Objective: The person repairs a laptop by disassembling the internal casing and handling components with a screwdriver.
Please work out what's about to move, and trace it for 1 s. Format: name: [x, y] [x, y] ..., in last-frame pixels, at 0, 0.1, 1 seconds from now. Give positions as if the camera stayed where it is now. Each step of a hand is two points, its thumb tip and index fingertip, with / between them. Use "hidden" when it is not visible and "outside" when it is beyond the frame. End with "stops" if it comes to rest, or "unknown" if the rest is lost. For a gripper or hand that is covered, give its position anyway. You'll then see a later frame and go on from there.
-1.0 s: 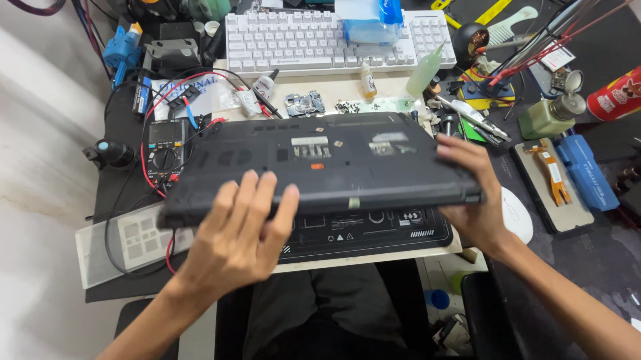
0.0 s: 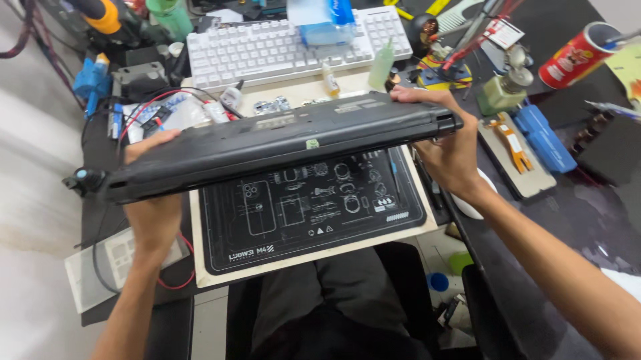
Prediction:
black Acer laptop: [288, 144] [278, 145] [210, 95]
left hand: [181, 155]/[169, 136] [162, 151]/[153, 137] [125, 177]/[85, 159]
right hand: [393, 127]/[404, 95] [405, 127]/[418, 96] [338, 155]/[358, 93]

